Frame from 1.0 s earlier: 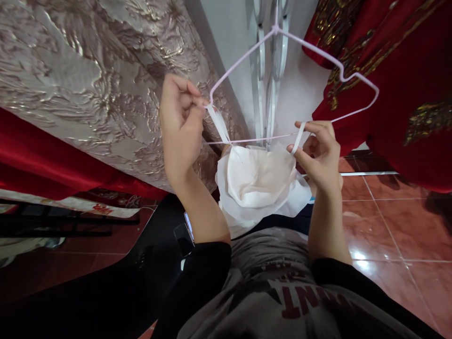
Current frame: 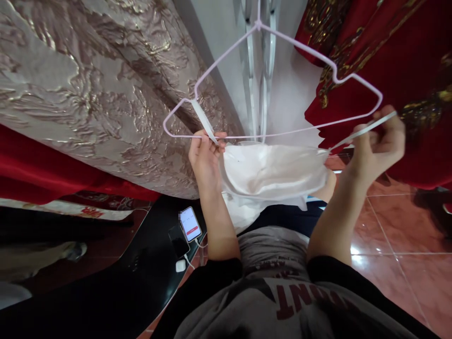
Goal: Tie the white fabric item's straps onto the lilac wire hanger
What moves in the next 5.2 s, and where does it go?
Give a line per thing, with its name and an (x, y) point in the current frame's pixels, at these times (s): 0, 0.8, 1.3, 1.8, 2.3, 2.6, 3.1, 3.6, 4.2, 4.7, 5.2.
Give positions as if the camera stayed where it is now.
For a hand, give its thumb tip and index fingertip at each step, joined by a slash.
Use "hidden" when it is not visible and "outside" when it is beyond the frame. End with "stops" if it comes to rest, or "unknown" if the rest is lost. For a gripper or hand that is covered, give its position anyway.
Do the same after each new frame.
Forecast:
lilac wire hanger: (267, 89) (261, 90) (265, 87) (260, 92) (251, 88) (254, 88) (264, 89) (264, 92) (265, 91) (261, 90) (278, 88)
white fabric garment with straps: (274, 177) (261, 180) (254, 178) (245, 182) (258, 179) (259, 180) (273, 181) (248, 184) (253, 185) (257, 180) (279, 177)
left hand: (207, 128)/(212, 137) (207, 131)/(208, 142) (218, 145)/(221, 144) (126, 143)/(130, 129) (187, 134)/(199, 143) (188, 130)/(199, 143) (195, 131)/(206, 142) (161, 153)/(148, 141) unknown
right hand: (347, 129)/(380, 109) (321, 96)/(327, 77) (272, 147)/(272, 135) (274, 147)/(274, 136) (320, 128)/(325, 114) (322, 96)/(321, 84) (336, 127)/(350, 105) (301, 136)/(300, 126) (285, 141)/(290, 129) (281, 144)/(286, 135) (368, 113)/(371, 104)

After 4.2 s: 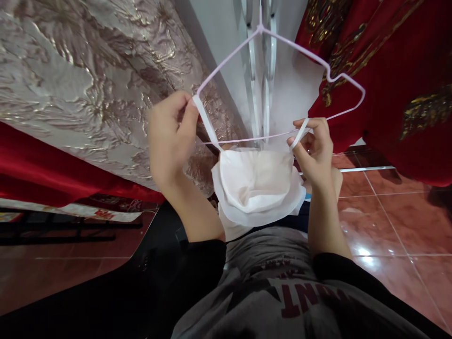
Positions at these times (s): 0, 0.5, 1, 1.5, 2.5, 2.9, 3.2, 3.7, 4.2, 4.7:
lilac wire hanger: (267, 92) (263, 91) (280, 89) (263, 90) (263, 90) (261, 94) (262, 94) (251, 91) (253, 91) (256, 93)
white fabric garment with straps: (257, 185) (261, 179) (284, 176) (285, 176) (257, 180) (262, 186) (246, 182) (266, 180) (264, 179) (273, 174)
right hand: (288, 140)/(293, 128) (284, 144)/(289, 134) (372, 109)/(376, 100) (393, 107)/(391, 98) (269, 154)/(276, 137) (279, 138)/(280, 140) (280, 137)/(280, 142) (320, 128)/(317, 117) (304, 106)/(303, 94) (363, 63)/(347, 46)

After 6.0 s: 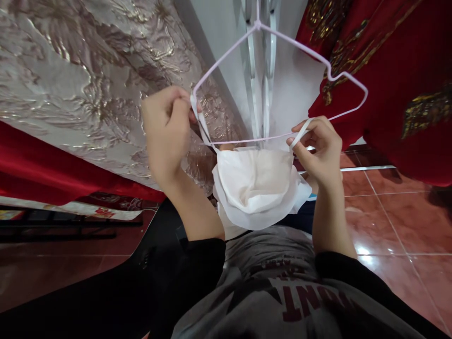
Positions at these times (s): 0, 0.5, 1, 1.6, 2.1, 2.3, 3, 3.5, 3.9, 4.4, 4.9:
lilac wire hanger: (267, 89) (264, 90) (260, 87) (263, 87) (267, 91) (266, 93) (253, 92) (251, 90) (255, 88) (266, 89) (267, 90)
white fabric garment with straps: (256, 185) (262, 181) (282, 177) (259, 179) (256, 182) (262, 185) (255, 184) (262, 183) (260, 178) (270, 185) (248, 186)
left hand: (185, 102)/(203, 111) (203, 128)/(213, 136) (209, 132)/(211, 143) (207, 132)/(209, 147) (218, 144)/(220, 147) (219, 150)/(222, 156) (195, 137)/(205, 136) (201, 129)/(210, 141) (200, 131)/(208, 141) (209, 130)/(216, 139) (168, 148)/(153, 140)
right hand: (287, 141)/(293, 138) (286, 142)/(289, 136) (367, 106)/(373, 96) (287, 135)/(286, 118) (270, 149)/(269, 136) (272, 147)/(272, 136) (266, 154)/(264, 138) (303, 137)/(302, 139) (330, 87)/(325, 68) (287, 127)/(287, 108) (294, 133)/(294, 134)

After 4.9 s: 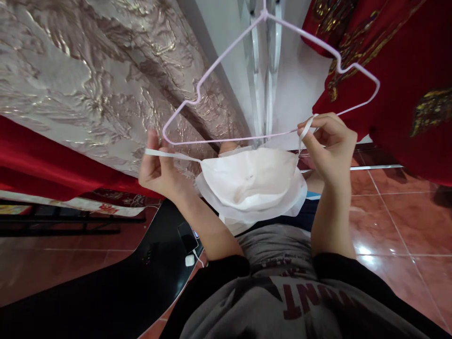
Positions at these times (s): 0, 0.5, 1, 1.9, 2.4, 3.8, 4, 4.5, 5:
lilac wire hanger: (270, 85) (273, 85) (274, 81) (278, 84) (269, 85) (259, 86) stops
white fabric garment with straps: (250, 184) (261, 183) (266, 179) (275, 178) (269, 176) (263, 179) (266, 177) (265, 179) (264, 174)
left hand: (169, 145)/(154, 136) (199, 101)/(205, 115) (205, 124)/(214, 127) (211, 126)/(216, 136) (212, 126)/(216, 136) (199, 128)/(215, 134) (202, 125)/(218, 140) (198, 126)/(215, 140) (196, 125)/(212, 141)
right hand: (298, 130)/(298, 131) (295, 131)/(298, 133) (294, 138)/(297, 126) (356, 73)/(358, 83) (312, 124)/(311, 93) (284, 141)/(287, 131) (324, 134)/(343, 120) (303, 135)/(308, 135) (351, 89)/(384, 54)

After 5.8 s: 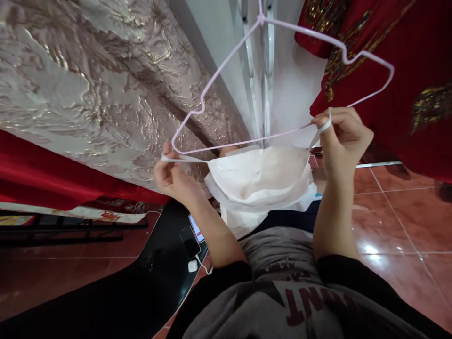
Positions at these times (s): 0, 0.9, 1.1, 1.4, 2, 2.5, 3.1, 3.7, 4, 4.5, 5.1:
lilac wire hanger: (275, 87) (267, 87) (262, 83) (257, 84) (257, 88) (260, 87) (261, 89) (247, 87) (254, 90) (260, 86) (258, 90)
white fabric garment with straps: (260, 183) (264, 182) (263, 179) (272, 176) (260, 181) (257, 182) (247, 182) (261, 181) (261, 181) (272, 182) (250, 187)
left hand: (181, 157)/(175, 156) (172, 117)/(182, 124) (202, 129)/(209, 134) (203, 134)/(205, 139) (206, 134)/(207, 141) (214, 141)/(219, 144) (143, 146)/(131, 137) (189, 134)/(199, 143) (186, 130)/(202, 143) (199, 130)/(210, 144) (165, 157)/(161, 149)
right hand: (315, 120)/(310, 128) (297, 140)/(301, 138) (290, 140)/(294, 133) (344, 125)/(370, 100) (311, 114)/(320, 87) (287, 138)/(287, 128) (291, 137)/(292, 131) (308, 140)/(309, 140) (313, 120)/(314, 96) (296, 123)/(298, 106) (300, 130)/(295, 133)

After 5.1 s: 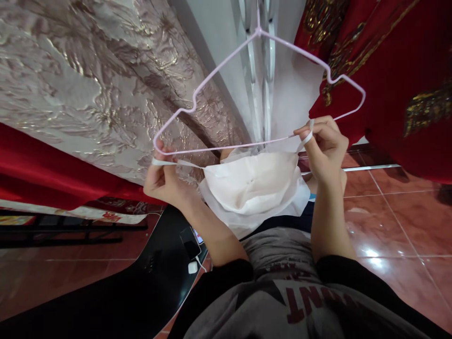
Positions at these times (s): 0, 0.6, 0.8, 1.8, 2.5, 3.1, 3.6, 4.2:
lilac wire hanger: (260, 96) (266, 94) (269, 93) (261, 94) (263, 94) (261, 91) (264, 93) (265, 92)
white fabric garment with straps: (252, 187) (261, 186) (265, 184) (269, 179) (268, 181) (267, 177) (261, 181) (253, 181)
left hand: (171, 157)/(168, 150) (184, 102)/(199, 123) (182, 126)/(189, 129) (204, 136)/(214, 147) (204, 134)/(216, 148) (216, 136)/(221, 148) (208, 152)/(223, 156) (181, 144)/(175, 135)
right hand: (300, 133)/(295, 136) (291, 138)/(294, 135) (291, 137)/(293, 135) (328, 94)/(323, 94) (327, 84)/(327, 89) (287, 149)/(283, 134) (283, 144)/(282, 136) (278, 148)/(275, 135)

